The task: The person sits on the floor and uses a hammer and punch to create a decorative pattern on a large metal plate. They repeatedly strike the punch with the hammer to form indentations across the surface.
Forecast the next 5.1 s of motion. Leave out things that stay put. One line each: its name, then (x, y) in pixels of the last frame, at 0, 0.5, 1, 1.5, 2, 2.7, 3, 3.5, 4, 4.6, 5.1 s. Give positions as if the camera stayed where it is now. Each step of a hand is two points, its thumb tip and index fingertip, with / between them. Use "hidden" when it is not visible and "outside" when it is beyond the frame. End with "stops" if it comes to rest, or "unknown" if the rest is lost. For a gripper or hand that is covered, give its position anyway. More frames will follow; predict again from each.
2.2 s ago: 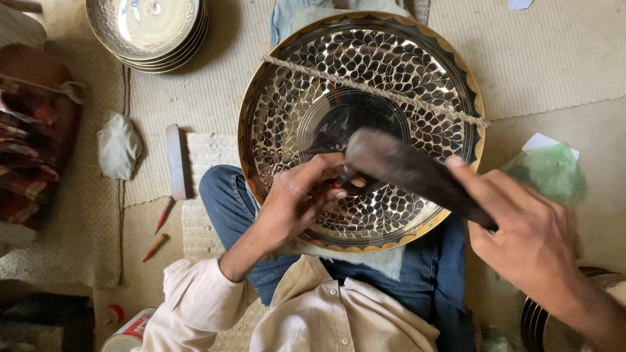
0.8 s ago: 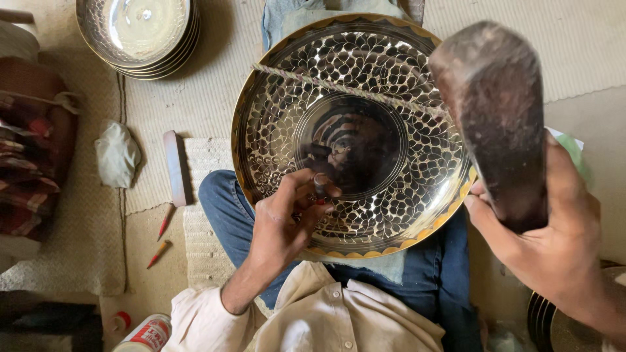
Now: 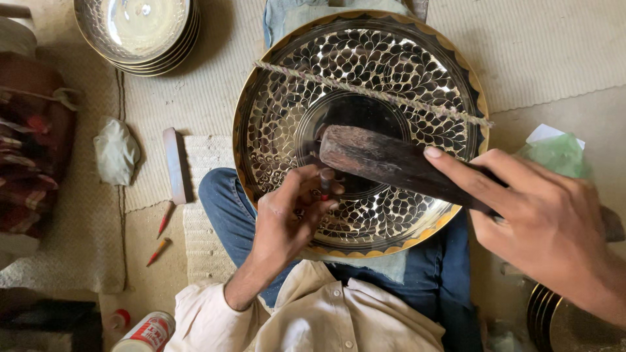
dark wooden mallet stick: (455, 180) (445, 167) (455, 183) (443, 169) (444, 166) (496, 156) (480, 158) (446, 159) (444, 156) (449, 166) (440, 156)
metal punch with red band: (325, 190) (327, 189) (328, 191) (329, 189) (330, 188) (325, 178) (324, 172) (328, 177) stops
left hand: (328, 198)/(322, 170) (329, 198)/(323, 167) (329, 197)/(328, 166) (326, 197)/(328, 168) (328, 200)/(330, 166) (337, 188)/(319, 159) (336, 186)/(318, 159) (337, 186)/(329, 164) (337, 185)/(330, 160) stops
right hand: (485, 203)/(437, 150) (461, 195)/(447, 126) (486, 195)/(426, 155) (480, 197)/(443, 145) (477, 198)/(447, 138) (475, 242)/(478, 156) (485, 211)/(512, 143) (494, 180)/(443, 149) (495, 175)/(439, 128) (493, 168)/(432, 140) (478, 181)/(438, 117)

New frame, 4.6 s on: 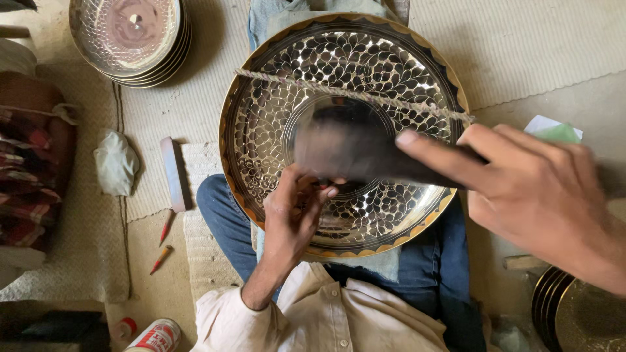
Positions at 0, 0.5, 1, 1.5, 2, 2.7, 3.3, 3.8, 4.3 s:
dark wooden mallet stick: (435, 164) (425, 155) (438, 168) (435, 158) (443, 175) (433, 177) (432, 172) (430, 173) (441, 171)
metal punch with red band: (320, 183) (321, 179) (319, 183) (319, 181) (331, 183) (336, 184) (338, 185) (338, 186) (338, 190)
left hand: (328, 188)/(322, 167) (327, 189)/(321, 163) (327, 190)/(325, 172) (326, 191)/(321, 165) (330, 192)/(339, 167) (337, 196)/(344, 166) (333, 195)/(347, 168) stops
right hand: (481, 164)/(416, 139) (465, 179)/(419, 117) (483, 172)/(418, 141) (495, 168)/(422, 130) (486, 193)/(456, 147) (467, 214)/(447, 155) (466, 206)/(451, 146) (466, 202)/(443, 157) (471, 207)/(469, 143)

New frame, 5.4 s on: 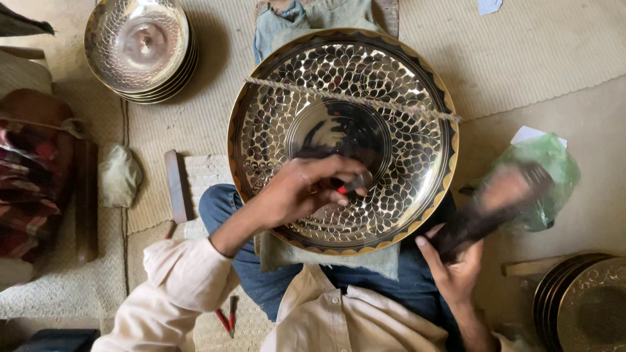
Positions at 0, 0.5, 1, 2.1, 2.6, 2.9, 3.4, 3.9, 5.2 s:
dark wooden mallet stick: (484, 217) (542, 286) (454, 214) (464, 209) (490, 246) (479, 246) (469, 282) (449, 264) (431, 261)
metal punch with red band: (347, 187) (350, 198) (349, 200) (350, 193) (341, 183) (350, 222) (349, 242) stops
left hand: (340, 195)/(365, 169) (340, 202)/(371, 187) (336, 204)/(372, 189) (341, 200)/(368, 180) (340, 197)/(359, 172) (336, 235)/(370, 212) (320, 242)/(373, 239) (326, 244)/(375, 236) (329, 244)/(375, 241)
right hand: (422, 239)/(454, 219) (462, 254)/(527, 250) (443, 248)/(468, 200) (461, 242)/(485, 199) (438, 249)/(467, 235) (431, 261)/(457, 251) (429, 286)/(478, 271) (420, 288)/(453, 261) (436, 286)/(454, 250)

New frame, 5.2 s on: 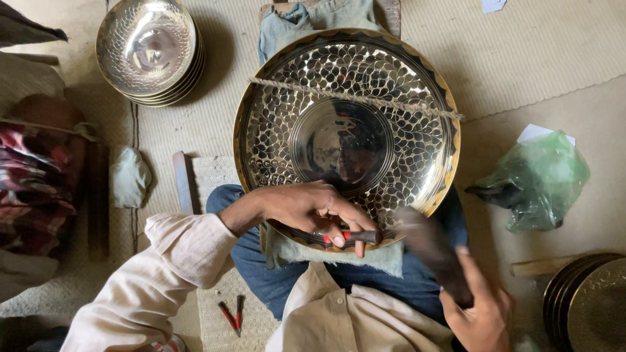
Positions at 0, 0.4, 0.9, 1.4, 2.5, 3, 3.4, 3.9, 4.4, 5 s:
dark wooden mallet stick: (437, 259) (449, 258) (447, 247) (479, 237) (458, 223) (421, 234) (421, 231) (422, 227) (482, 225) (442, 218)
metal punch with red band: (353, 236) (354, 236) (357, 214) (355, 220) (355, 221) (354, 222) (355, 222) stops
left hand: (334, 239)/(379, 235) (327, 237)/(379, 233) (338, 225)/(381, 203) (329, 225)/(377, 209) (329, 227)/(378, 211) (322, 225)/(380, 212) (327, 226)/(381, 208) (335, 222)/(376, 206) (333, 220)/(378, 213) (320, 218)/(374, 208)
right hand: (442, 285)/(461, 247) (449, 285)/(463, 246) (434, 279)/(458, 247) (435, 263)/(478, 233) (432, 270)/(457, 219) (440, 264)/(461, 214) (444, 265)/(462, 213) (447, 263)/(466, 219) (433, 251)/(493, 224) (428, 256)/(459, 213)

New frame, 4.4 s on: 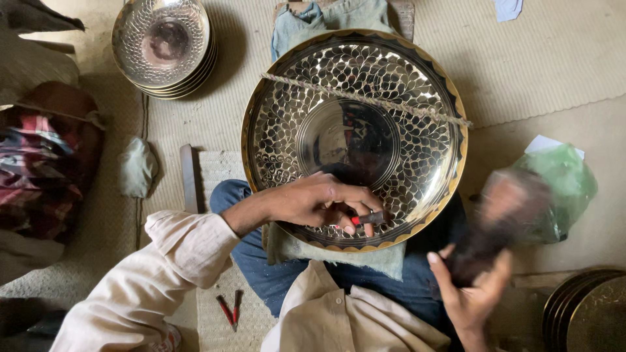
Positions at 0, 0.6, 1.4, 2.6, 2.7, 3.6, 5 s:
dark wooden mallet stick: (489, 235) (449, 225) (456, 218) (464, 234) (487, 250) (422, 220) (428, 222)
metal punch with red band: (361, 219) (363, 219) (364, 221) (362, 197) (364, 201) (363, 211) (362, 215)
left hand: (340, 219)/(385, 215) (327, 216)/(382, 210) (328, 218)/(381, 212) (361, 213)/(385, 183) (356, 220)/(380, 183) (344, 216)/(389, 201) (335, 215)/(388, 206)
right hand: (437, 258)/(500, 234) (432, 262)/(467, 221) (441, 257)/(469, 209) (438, 261)/(472, 234) (428, 257)/(471, 241) (441, 253)/(472, 212) (456, 248)/(469, 205)

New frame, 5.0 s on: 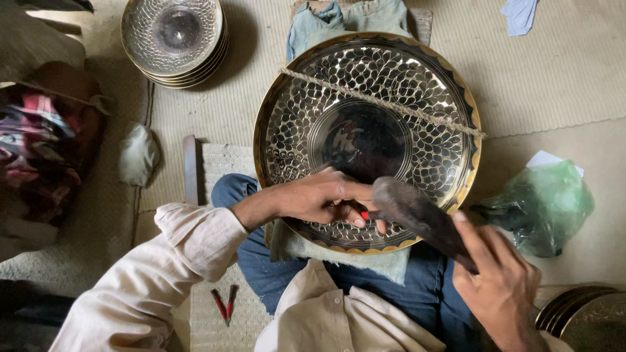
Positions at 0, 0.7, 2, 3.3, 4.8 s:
dark wooden mallet stick: (432, 227) (507, 245) (479, 216) (441, 223) (439, 233)
metal punch with red band: (370, 215) (375, 193) (373, 210) (375, 210) (381, 214)
left hand: (342, 213)/(397, 208) (369, 207)/(392, 178) (353, 212)/(400, 206) (349, 208)/(403, 198) (353, 212)/(399, 214)
right hand: (458, 254)/(475, 212) (437, 250)/(481, 236) (451, 256)/(481, 218) (461, 256)/(487, 214) (452, 261)/(491, 230)

